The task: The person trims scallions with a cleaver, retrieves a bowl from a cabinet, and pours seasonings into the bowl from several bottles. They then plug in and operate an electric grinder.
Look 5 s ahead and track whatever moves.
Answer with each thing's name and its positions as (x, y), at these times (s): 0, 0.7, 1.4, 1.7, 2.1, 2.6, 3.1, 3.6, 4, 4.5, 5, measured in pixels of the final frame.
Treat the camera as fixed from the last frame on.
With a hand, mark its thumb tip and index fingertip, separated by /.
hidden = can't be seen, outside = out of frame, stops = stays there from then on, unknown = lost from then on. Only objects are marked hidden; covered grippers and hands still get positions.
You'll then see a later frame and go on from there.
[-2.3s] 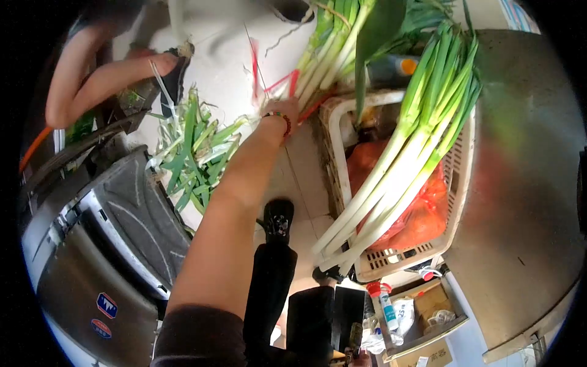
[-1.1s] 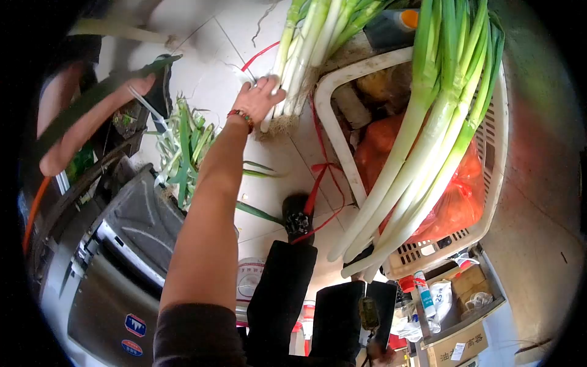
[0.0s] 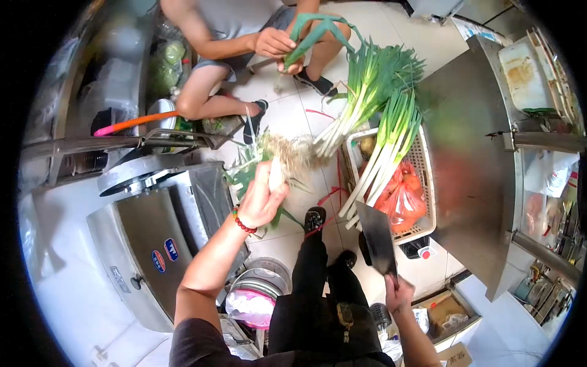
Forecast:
steel cleaver: (377, 239) (233, 202) (306, 204) (325, 221) (357, 238) (368, 250) (370, 241) (387, 225) (329, 191) (287, 180) (321, 197)
long leafy scallion: (276, 174) (238, 258) (249, 218) (260, 175) (274, 161) stops
long leafy scallion: hidden hidden hidden hidden hidden (347, 120) (355, 114) (340, 152) (284, 182) (262, 191) (255, 174)
left hand: (283, 185)/(280, 166) (249, 209)/(253, 201) (256, 177)/(255, 181) (271, 145)/(267, 141) (339, 135)/(344, 129) (332, 144)/(337, 138) (336, 136)/(338, 137) (340, 193)/(344, 181) (294, 178)/(293, 172) (278, 186)/(282, 182) (260, 170)/(254, 174)
right hand: (388, 277)/(388, 277) (294, 214)/(282, 198) (326, 228)/(329, 228) (340, 245)/(341, 248) (365, 258)/(365, 261) (371, 269)/(372, 273) (374, 259)/(374, 264) (385, 255)/(383, 266) (363, 230)/(365, 214) (332, 212)/(329, 193) (340, 216)/(341, 222)

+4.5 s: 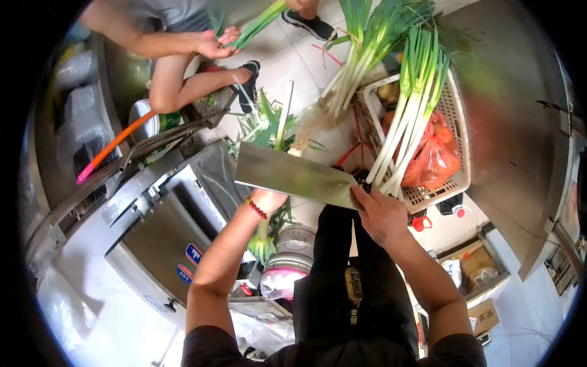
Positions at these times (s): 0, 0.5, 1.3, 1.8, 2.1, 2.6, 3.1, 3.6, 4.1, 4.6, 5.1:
steel cleaver: (298, 176) (344, 170) (388, 194) (393, 189) (385, 191) (403, 193) (334, 170) (339, 178) (367, 190) (392, 202) (399, 204)
long leafy scallion: (266, 220) (246, 211) (265, 141) stops
peeled curved scallion: hidden hidden outside outside outside (284, 116) (289, 219) (263, 227) (265, 147) (269, 129) (269, 129)
pair of long scallions: hidden hidden hidden hidden hidden hidden hidden hidden hidden (349, 78) (348, 94)
left hand: (289, 177)/(293, 169) (264, 158)/(257, 162) (324, 99)/(321, 98) (292, 6)/outside (269, 25)/(266, 20) (348, 117)/(339, 112) (300, 217)/(302, 201) (263, 225)/(267, 211) (269, 144)/(261, 134) (346, 101)/(340, 89) (343, 123)/(348, 110)
right hand: (362, 207)/(355, 187) (369, 191)/(371, 197) (401, 227)/(402, 229) (402, 221)/(404, 228) (395, 224)/(395, 226) (407, 230)/(406, 230) (387, 209)/(386, 184) (374, 199)/(378, 197) (387, 219)/(390, 220) (398, 231)/(398, 232) (402, 233)/(404, 237)

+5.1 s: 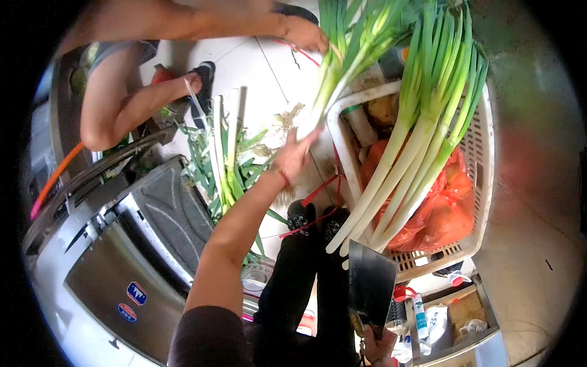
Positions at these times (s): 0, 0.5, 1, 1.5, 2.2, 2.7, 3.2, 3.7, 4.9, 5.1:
steel cleaver: (371, 284) (365, 314) (356, 349) outside (174, 360) (170, 350) (174, 326) (185, 308) (312, 277) (335, 292)
pair of long scallions: (316, 110) (222, 242) (132, 312) (166, 297) (204, 320) (217, 317) (222, 306) (222, 300) (208, 203) (206, 151)
left hand: (306, 155)/(314, 135) (173, 356)/(174, 336) unknown
right hand: (366, 327)/(367, 330) (357, 363)/(360, 361) outside outside outside outside outside/(243, 360) (267, 359)/(253, 341) (335, 321)/(340, 315) (349, 330)/(353, 328)

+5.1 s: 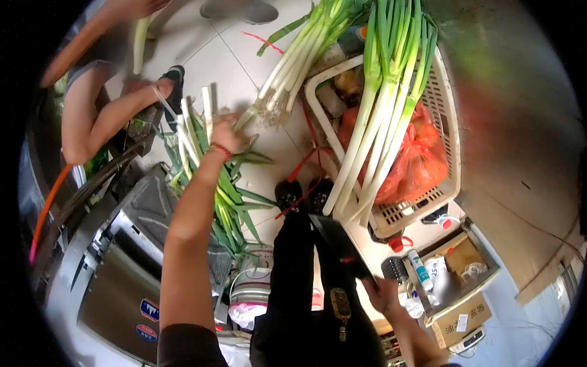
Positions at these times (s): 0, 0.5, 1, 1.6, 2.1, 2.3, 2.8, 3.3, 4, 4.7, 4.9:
steel cleaver: (341, 248) (388, 268) (388, 250) (392, 259) (395, 257) (398, 264) (428, 292) (230, 349) (177, 326) (227, 264) (231, 259)
small bunch of scallions: hidden (290, 59) (278, 95) (279, 84) (277, 116) (290, 171) outside (213, 357) (205, 320) (210, 315) (216, 309)
left hand: (242, 132)/(240, 115) (299, 86)/(295, 78) (278, 135)/(280, 114) (285, 98)/(280, 86) (282, 159)/(285, 152) (323, 242)/(307, 234) (235, 366)/(232, 350) (198, 327)/(222, 316) (176, 271)/(190, 267) (221, 270)/(224, 278) (226, 262)/(230, 269)
right hand: (363, 280)/(366, 278) (386, 302)/(386, 302) (389, 288)/(392, 276) (394, 294)/(397, 288) (390, 293)/(387, 299) (396, 304)/(395, 309) (426, 339)/(426, 334) (354, 361)/(325, 365) (260, 350)/(228, 337) (310, 281)/(283, 264) (311, 278)/(289, 259)

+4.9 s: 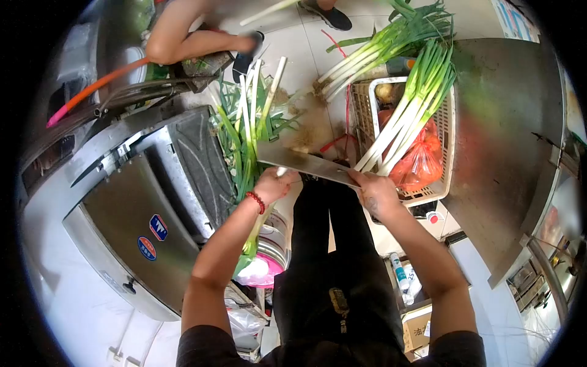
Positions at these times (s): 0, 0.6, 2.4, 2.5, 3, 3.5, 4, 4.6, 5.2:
steel cleaver: (305, 163) (336, 172) (403, 218) (403, 217) (406, 222) (427, 218) (310, 202) (331, 101) (322, 100)
small bunch of scallions: (260, 215) (242, 174) hidden hidden hidden hidden hidden hidden hidden
thick bunch of scallions: (371, 55) (371, 55) (345, 66) (343, 68) (367, 103) (504, 284) (224, 202) (274, 174) (307, 166)
left hand: (292, 171)/(290, 179) (253, 132)/(249, 152) (336, 88)/(342, 83) (334, 98)/(339, 96) (363, 139)/(369, 139) unknown
right hand: (361, 185)/(350, 169) (365, 196)/(363, 198) (393, 242)/(389, 241) (389, 243)/(388, 242) (396, 249)/(395, 255) (420, 261)/(416, 262) (387, 234)/(381, 210) (292, 162)/(318, 134) (297, 158)/(314, 148)

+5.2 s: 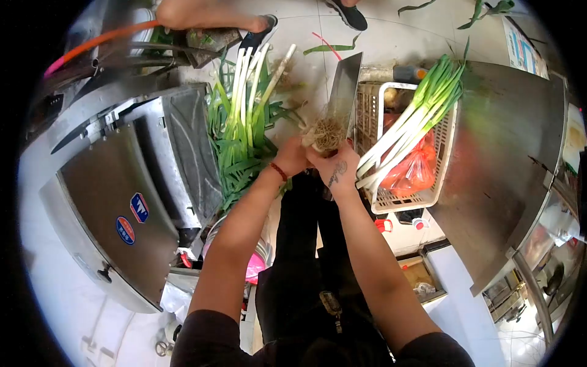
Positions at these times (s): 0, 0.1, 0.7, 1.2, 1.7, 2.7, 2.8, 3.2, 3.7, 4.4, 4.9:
steel cleaver: (344, 92) (343, 92) (310, 143) (276, 135) (261, 148) (255, 136) (263, 133) (282, 136) (274, 138) (302, 140) (296, 137)
thick bunch of scallions: (310, 158) (311, 157) (275, 161) (277, 171) (273, 178) (274, 172) (272, 168) (262, 162) (264, 166) (271, 177) (268, 172)
left hand: (322, 160)/(321, 136) (313, 157)/(320, 136) (284, 120)/(288, 119) (259, 118)/(272, 117) (247, 118)/(261, 115) (255, 120)/(267, 118) (267, 125)/(272, 118) (270, 140)/(266, 124) (270, 138)/(273, 129) (287, 163)/(285, 151) (282, 155)/(280, 144)
right hand: (309, 147)/(326, 139) (310, 148)/(326, 140) (378, 182)/(370, 163) (345, 172)/(333, 148) (333, 173)/(318, 152) (322, 154)/(305, 136) (329, 152)/(313, 134) (340, 162)/(326, 143) (341, 159)/(324, 139) (356, 157)/(342, 141) (355, 155)/(343, 138)

